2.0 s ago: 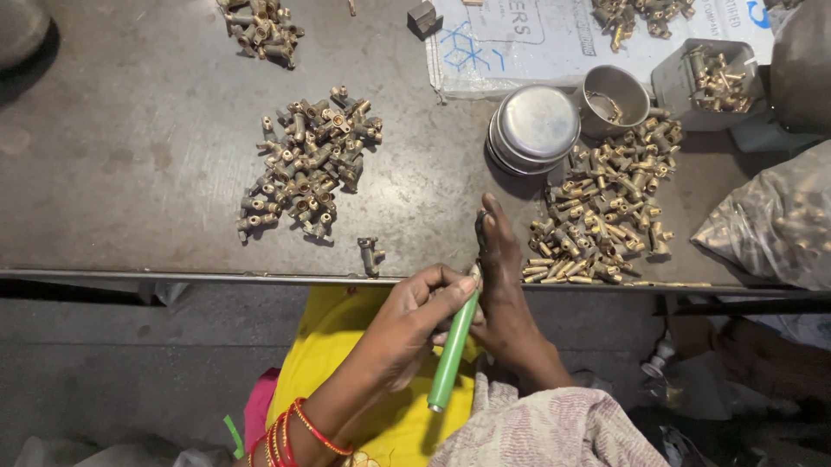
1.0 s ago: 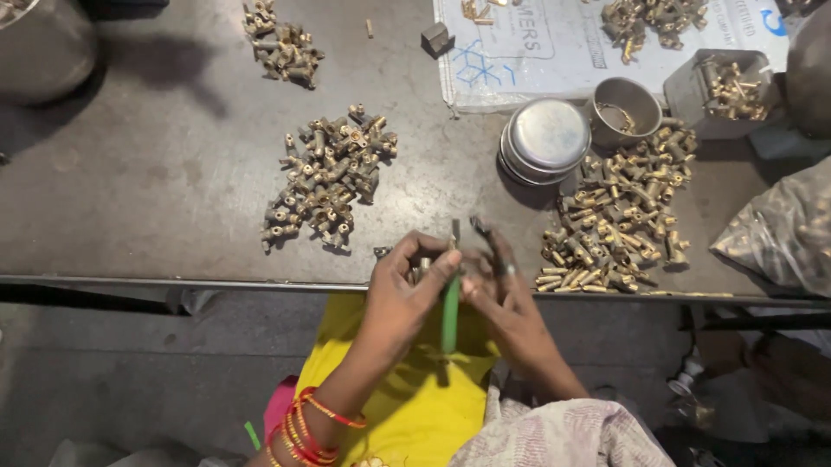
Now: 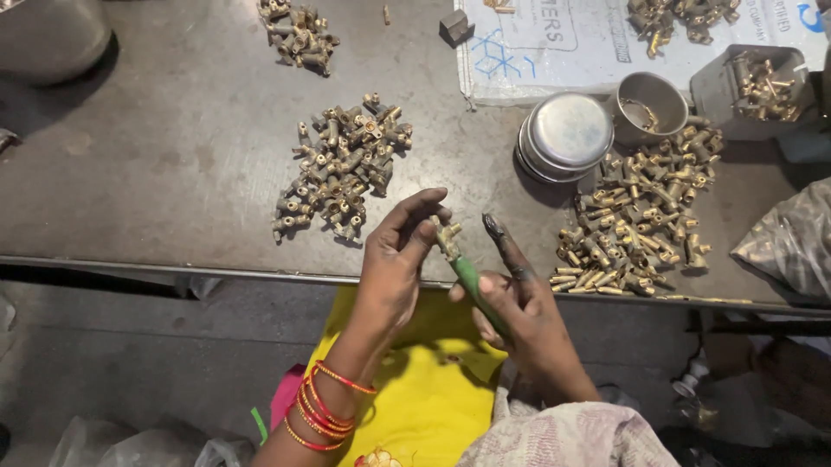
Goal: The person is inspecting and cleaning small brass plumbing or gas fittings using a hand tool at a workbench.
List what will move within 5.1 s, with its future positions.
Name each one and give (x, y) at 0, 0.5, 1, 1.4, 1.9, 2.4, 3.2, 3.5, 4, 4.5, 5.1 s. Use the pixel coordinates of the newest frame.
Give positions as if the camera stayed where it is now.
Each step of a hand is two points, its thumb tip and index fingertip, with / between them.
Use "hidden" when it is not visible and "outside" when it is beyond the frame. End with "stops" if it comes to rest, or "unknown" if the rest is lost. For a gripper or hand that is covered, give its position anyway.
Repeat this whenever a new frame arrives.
green-handled hand tool: (476, 288) (481, 286) (487, 288) (481, 283) (549, 219) (518, 257) (467, 255) (483, 260) (481, 280) (461, 318) (471, 344)
small brass valve fitting: (445, 237) (448, 240) (392, 201) (445, 253) (540, 68) outside stops
small brass valve fitting: (396, 249) (396, 249) (396, 249) (396, 251) (395, 253) (427, 259) stops
small brass valve fitting: hidden hidden hidden hidden hidden hidden (432, 216) (436, 226) (405, 264) (437, 274) (445, 282)
left hand: (436, 223)/(439, 196) (447, 236)/(458, 207) (387, 203)/(382, 170) (445, 248)/(453, 227) (393, 242)/(388, 227) (349, 202)/(348, 181) (438, 244)/(432, 232) (438, 233)/(411, 201) (414, 270)/(420, 237) (467, 268)/(472, 261) (485, 281)/(492, 290)
right hand: (482, 285)/(495, 224) (494, 276)/(491, 226) (505, 281)/(504, 224) (481, 292)/(500, 226) (563, 221)/(595, 175) (529, 267)/(553, 212) (472, 266)/(497, 204) (480, 270)/(498, 213) (487, 283)/(506, 223) (475, 295)/(512, 205) (452, 303)/(517, 207)

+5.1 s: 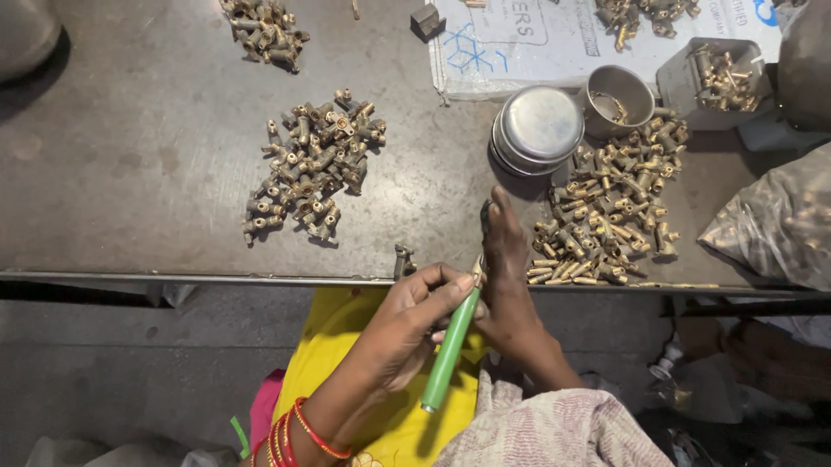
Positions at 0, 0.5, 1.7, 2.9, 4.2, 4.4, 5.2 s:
green-handled hand tool: (451, 345) (438, 348) (446, 269) (458, 272) (516, 236) (518, 238) (488, 252)
small brass valve fitting: (423, 284) (430, 291) (421, 240) (414, 232) hidden hidden hidden
small brass valve fitting: hidden hidden hidden hidden (453, 146) (456, 149) (449, 208)
left hand: (462, 281)/(471, 290) (466, 290)/(465, 298) (408, 209)/(423, 207) (411, 231)/(414, 203) (430, 181)/(431, 139) (447, 172)/(463, 109) (441, 209)/(450, 194)
right hand: (432, 304)/(492, 206) (444, 251)/(438, 210) (455, 281)/(486, 215) (462, 285)/(486, 216) (527, 248)/(570, 184) (525, 249)/(559, 198) (494, 265)/(524, 208)

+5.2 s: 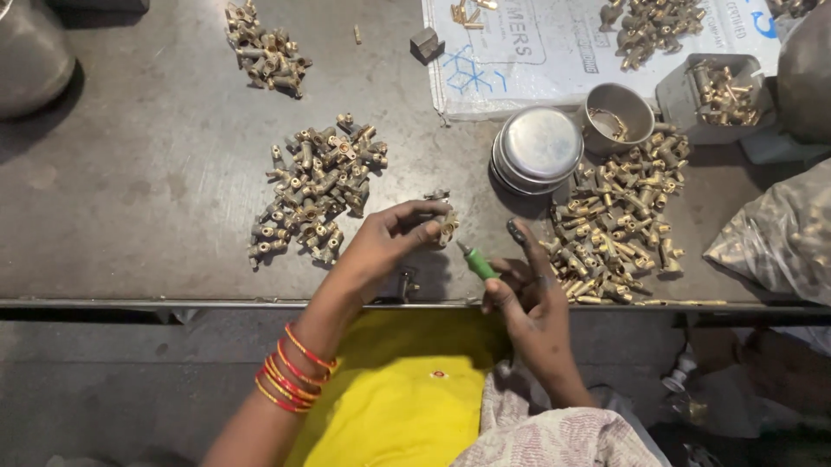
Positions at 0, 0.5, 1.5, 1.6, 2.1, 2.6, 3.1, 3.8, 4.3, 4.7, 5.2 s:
green-handled hand tool: (483, 270) (475, 273) (461, 289) (460, 290) (447, 297) (442, 351) (443, 357) (435, 332) (443, 296) (437, 291) (449, 279)
small brass valve fitting: (444, 227) (445, 247) (390, 286) (385, 290) (406, 290) hidden hidden hidden (388, 273) (408, 278) (419, 251)
left hand: (436, 227)/(445, 212) (435, 247)/(443, 225) (386, 302)/(401, 268) (387, 294)/(396, 254) (438, 288)/(443, 267) (449, 299)/(457, 305) (450, 297)/(457, 303) (438, 283)/(442, 277) (379, 231)/(393, 231) (401, 236)/(415, 227) (418, 251)/(422, 218)
right hand: (490, 283)/(519, 226) (478, 289)/(505, 227) (472, 297)/(485, 244) (471, 297)/(485, 244) (456, 306)/(482, 235) (439, 294)/(481, 205) (420, 310)/(470, 216) (471, 268)/(463, 199) (452, 306)/(477, 235) (437, 308)/(466, 230) (451, 291)/(478, 224)

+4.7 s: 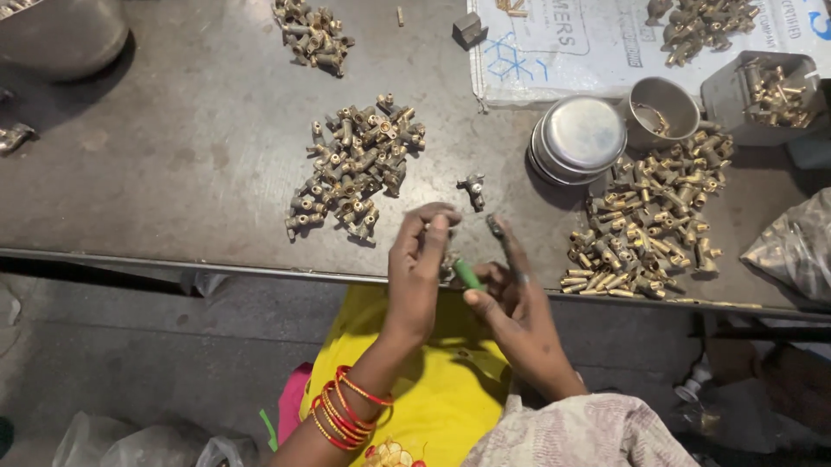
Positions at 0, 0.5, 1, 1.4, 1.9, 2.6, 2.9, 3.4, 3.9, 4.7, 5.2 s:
green-handled hand tool: (470, 279) (487, 267) (494, 299) (484, 277) (475, 328) (466, 338) (465, 317) (475, 281) (474, 283) (494, 272) (495, 286)
small brass valve fitting: (445, 263) (456, 237) (388, 200) (443, 276) (458, 320) (443, 290) (437, 279) (428, 261) (435, 235) (462, 237) (407, 205)
left hand: (440, 221)/(452, 214) (456, 237)/(459, 205) (383, 201)/(382, 174) (476, 268)/(466, 265) (482, 281)/(488, 278) (484, 281)/(488, 283) (469, 268)/(474, 264) (418, 216)/(441, 217) (406, 200)/(435, 198) (457, 234)/(468, 206) (401, 206)/(400, 180)
right hand: (470, 295)/(502, 220) (486, 279)/(521, 213) (507, 279)/(477, 278) (487, 291)/(522, 215) (476, 277)/(518, 187) (456, 263)/(456, 226) (511, 253)/(495, 190) (488, 293)/(514, 229) (478, 300)/(510, 230) (505, 277)/(524, 217) (505, 281)/(512, 225)

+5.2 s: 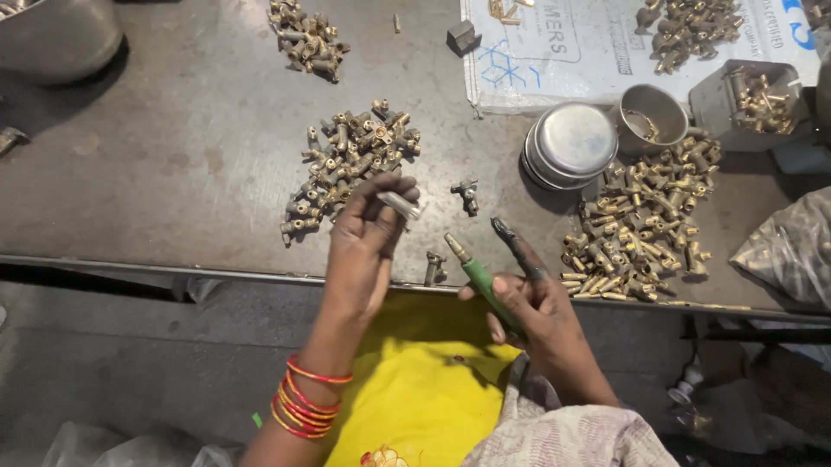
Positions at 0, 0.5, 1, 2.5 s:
green-handled hand tool: (487, 285) (486, 269) (493, 261) (585, 191)
small brass valve fitting: (399, 205) (453, 241) (456, 233) (542, 1)
left hand: (392, 206)/(391, 179) (445, 238)/(454, 216) (446, 227)/(455, 215) (468, 211)/(472, 190)
right hand: (497, 281)/(503, 224) (488, 283)/(518, 218) (501, 260)/(502, 213) (595, 197)/(610, 148)

